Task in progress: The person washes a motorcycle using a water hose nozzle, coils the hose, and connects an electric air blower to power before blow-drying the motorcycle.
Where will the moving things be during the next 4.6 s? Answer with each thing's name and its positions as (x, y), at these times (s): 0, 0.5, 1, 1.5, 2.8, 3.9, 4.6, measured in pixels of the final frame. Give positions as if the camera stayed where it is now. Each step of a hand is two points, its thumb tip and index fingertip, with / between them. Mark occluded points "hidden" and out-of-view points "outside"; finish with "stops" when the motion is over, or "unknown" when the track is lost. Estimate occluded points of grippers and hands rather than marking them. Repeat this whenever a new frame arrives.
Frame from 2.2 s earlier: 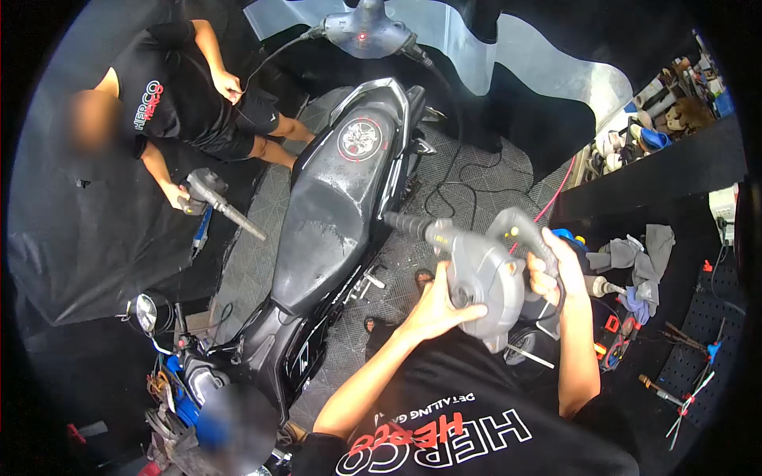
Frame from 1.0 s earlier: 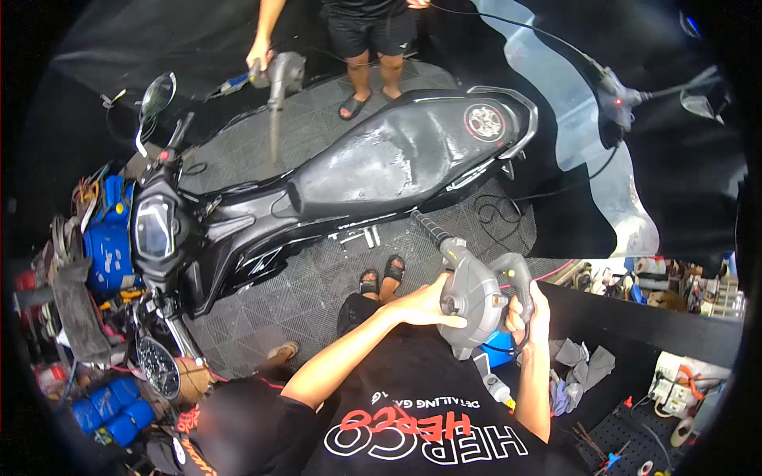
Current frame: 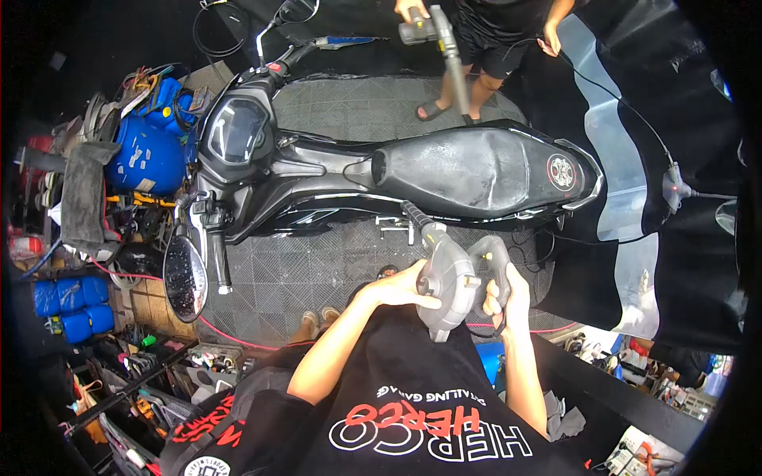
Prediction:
gray electric air blower: (451, 278) (391, 270) (357, 265) (365, 251) (357, 252) (488, 345) (586, 437)
left hand: (437, 307)/(436, 263) (387, 302)/(371, 258) (355, 299)/(339, 254) (355, 279)/(333, 238) (358, 270)/(331, 230) (403, 290)/(400, 284) (536, 309)/(553, 312)
right hand: (511, 264)/(490, 262) (446, 244)/(433, 249) (401, 235)/(384, 231) (417, 215)/(400, 221) (411, 234)/(396, 240) (491, 366)/(520, 348) (587, 465)/(601, 435)

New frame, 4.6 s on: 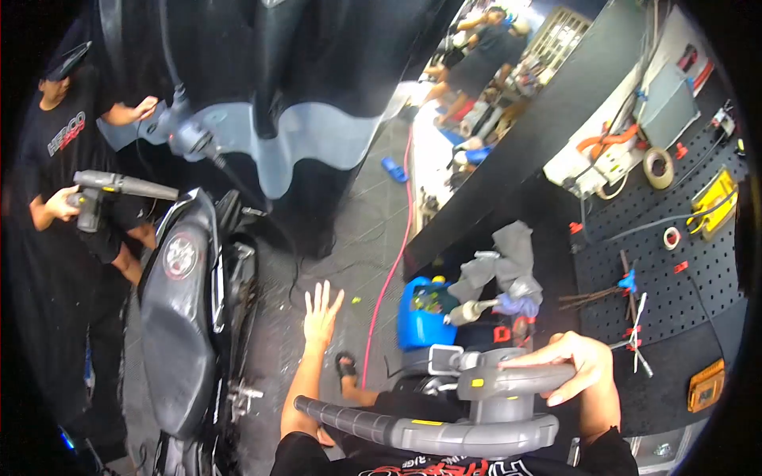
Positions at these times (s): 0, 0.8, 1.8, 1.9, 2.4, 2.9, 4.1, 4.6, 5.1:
gray electric air blower: (482, 411) (436, 396) (323, 245) (319, 221) (314, 167) (303, 174) (296, 146) (304, 146) (279, 147)
black power cord: (295, 276) (273, 390) (308, 435) (312, 429) (307, 415) (283, 403) (302, 365) (326, 351) (307, 343)
left hand: (329, 317)/(338, 295) (318, 407)/(309, 413) (338, 458)/outside (347, 445)/(351, 462) (313, 407)/(324, 429) (268, 392)/(271, 412) (297, 306)/(304, 323) (307, 302)/(320, 319) (300, 278)/(306, 293)
right hand: (544, 406)/(505, 365) (477, 361)/(438, 339) (346, 231)/(325, 207) (337, 214)/(316, 189) (331, 153)/(311, 138) (314, 151)/(302, 141) (301, 126)/(295, 130) (310, 120)/(307, 126) (289, 126)/(281, 134)

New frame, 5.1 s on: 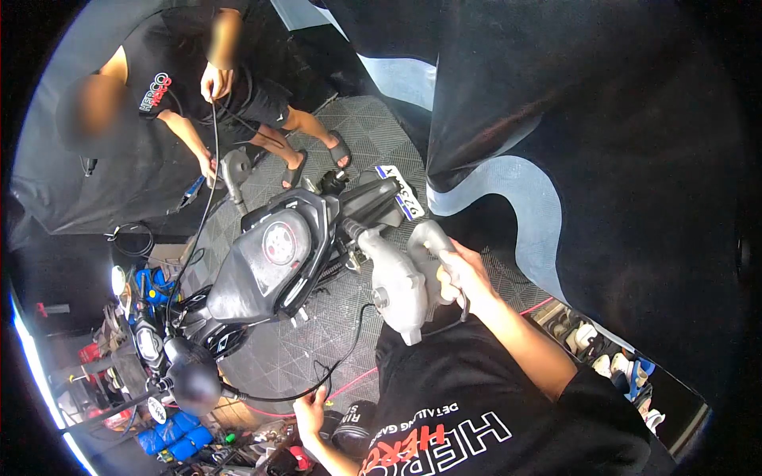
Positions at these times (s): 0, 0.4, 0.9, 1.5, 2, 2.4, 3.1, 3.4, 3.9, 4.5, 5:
gray electric air blower: (402, 280) (418, 257) (396, 346) (342, 383) (314, 359) (313, 345) (340, 318) (299, 351) (264, 376) (255, 378) (256, 390)
black power cord: (324, 378) (331, 383) (316, 393) (294, 420) (283, 439) (281, 424) (250, 397) (247, 400) (216, 423) (207, 428) (213, 431)
left hand: (324, 389)/(320, 398) (326, 393)/(321, 404) (310, 408)/(306, 417) (295, 434)/(296, 438) (294, 464)/(293, 471) (290, 456)/(288, 464) (250, 425)/(247, 429) (247, 424)/(245, 428) (225, 446)/(225, 444) (220, 459)/(216, 455) (224, 460)/(220, 455)
right hand: (444, 253)/(433, 245) (461, 245)/(455, 229) (430, 318)/(420, 303) (349, 376)/(353, 370) (310, 350)/(313, 345) (315, 337)/(317, 331) (346, 318)/(348, 310) (305, 344)/(306, 337) (263, 374)/(265, 366) (256, 374)/(256, 368) (262, 397)/(262, 384)

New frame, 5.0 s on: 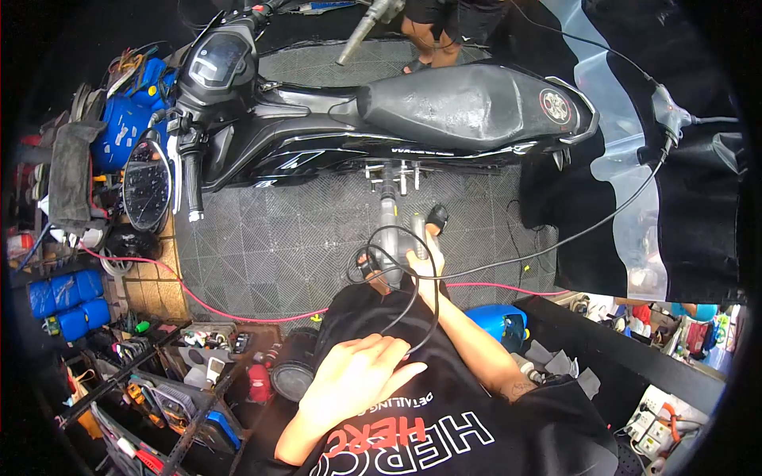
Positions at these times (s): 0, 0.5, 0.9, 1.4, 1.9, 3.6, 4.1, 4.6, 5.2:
gray electric air blower: (395, 238) (412, 238) (406, 258) (437, 261) (457, 254) hidden hidden (604, 403) (585, 405)
black power cord: (407, 278) (425, 290) (425, 301) (423, 345) (410, 345) hidden hidden (500, 232) (494, 281)
left hand: (418, 370)/(396, 358) (429, 384)/(410, 371) (445, 410)/(425, 394) (437, 446)/(419, 428) (422, 451)/(406, 432) unknown
right hand: (408, 251)/(422, 229) (425, 257)/(436, 238) (433, 271)/(438, 253) (468, 263)/(475, 251) (491, 260)/(497, 254) unknown

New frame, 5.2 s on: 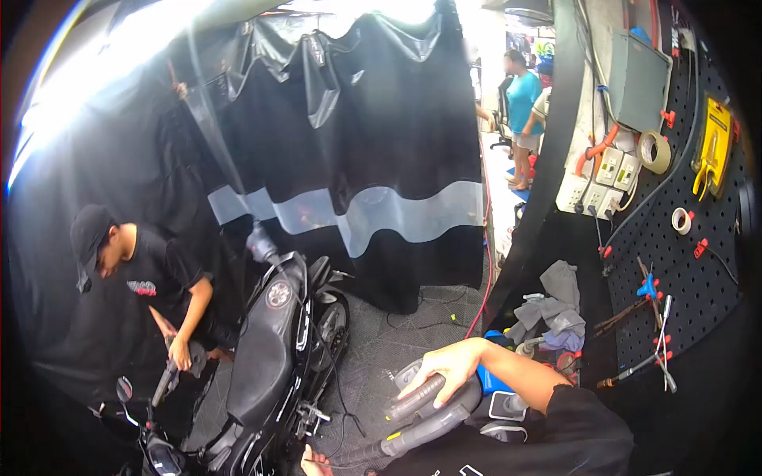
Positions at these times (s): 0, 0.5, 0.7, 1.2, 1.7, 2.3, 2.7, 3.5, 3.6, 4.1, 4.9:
gray electric air blower: (429, 412) outside outside outside outside outside outside (438, 430) (449, 423) (445, 401) (313, 475)
black power cord: (345, 424) (305, 448) (296, 463) outside (343, 440) (324, 435) (325, 431) (321, 418) (416, 386) (307, 378) (307, 378)
left hand: (305, 445)/(312, 453) (261, 472)/outside outside outside outside outside outside (417, 448)/(411, 416) (440, 429)/(431, 406) (420, 404)/(392, 378) (267, 475)/(278, 472)
right hand: (441, 408)/(402, 398) outside outside outside outside outside outside (422, 438)/(453, 429) (433, 429)/(457, 426) (453, 413)/(435, 390) (318, 453)/(300, 445)

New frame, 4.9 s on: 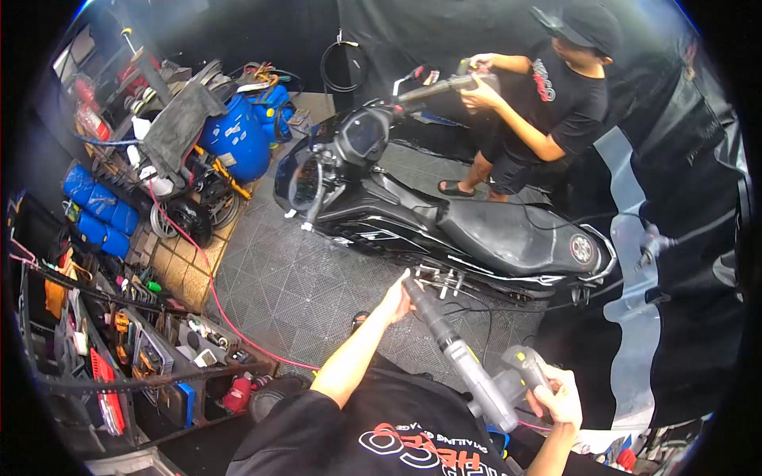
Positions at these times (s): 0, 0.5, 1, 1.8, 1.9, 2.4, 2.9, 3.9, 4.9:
gray electric air blower: (486, 378) (386, 267) (414, 244) (415, 228) (408, 228) (405, 229) (426, 229) (448, 226) (482, 219)
left hand: (408, 271)/(419, 287) (360, 258)/(378, 271) (395, 239)/(402, 228) (407, 237)/(384, 221) (400, 233)/(379, 221) (390, 232)/(375, 228) (414, 231)/(397, 218) (457, 236)/(417, 224) (500, 235)/(445, 207)
right hand: (532, 392)/(527, 363) (436, 235)/(417, 243) (466, 239)/(451, 234) (460, 219)/(450, 230) (451, 214)/(442, 227) (440, 207)/(432, 210) (465, 215)/(454, 216) (490, 215)/(481, 226) (518, 196)/(499, 199)

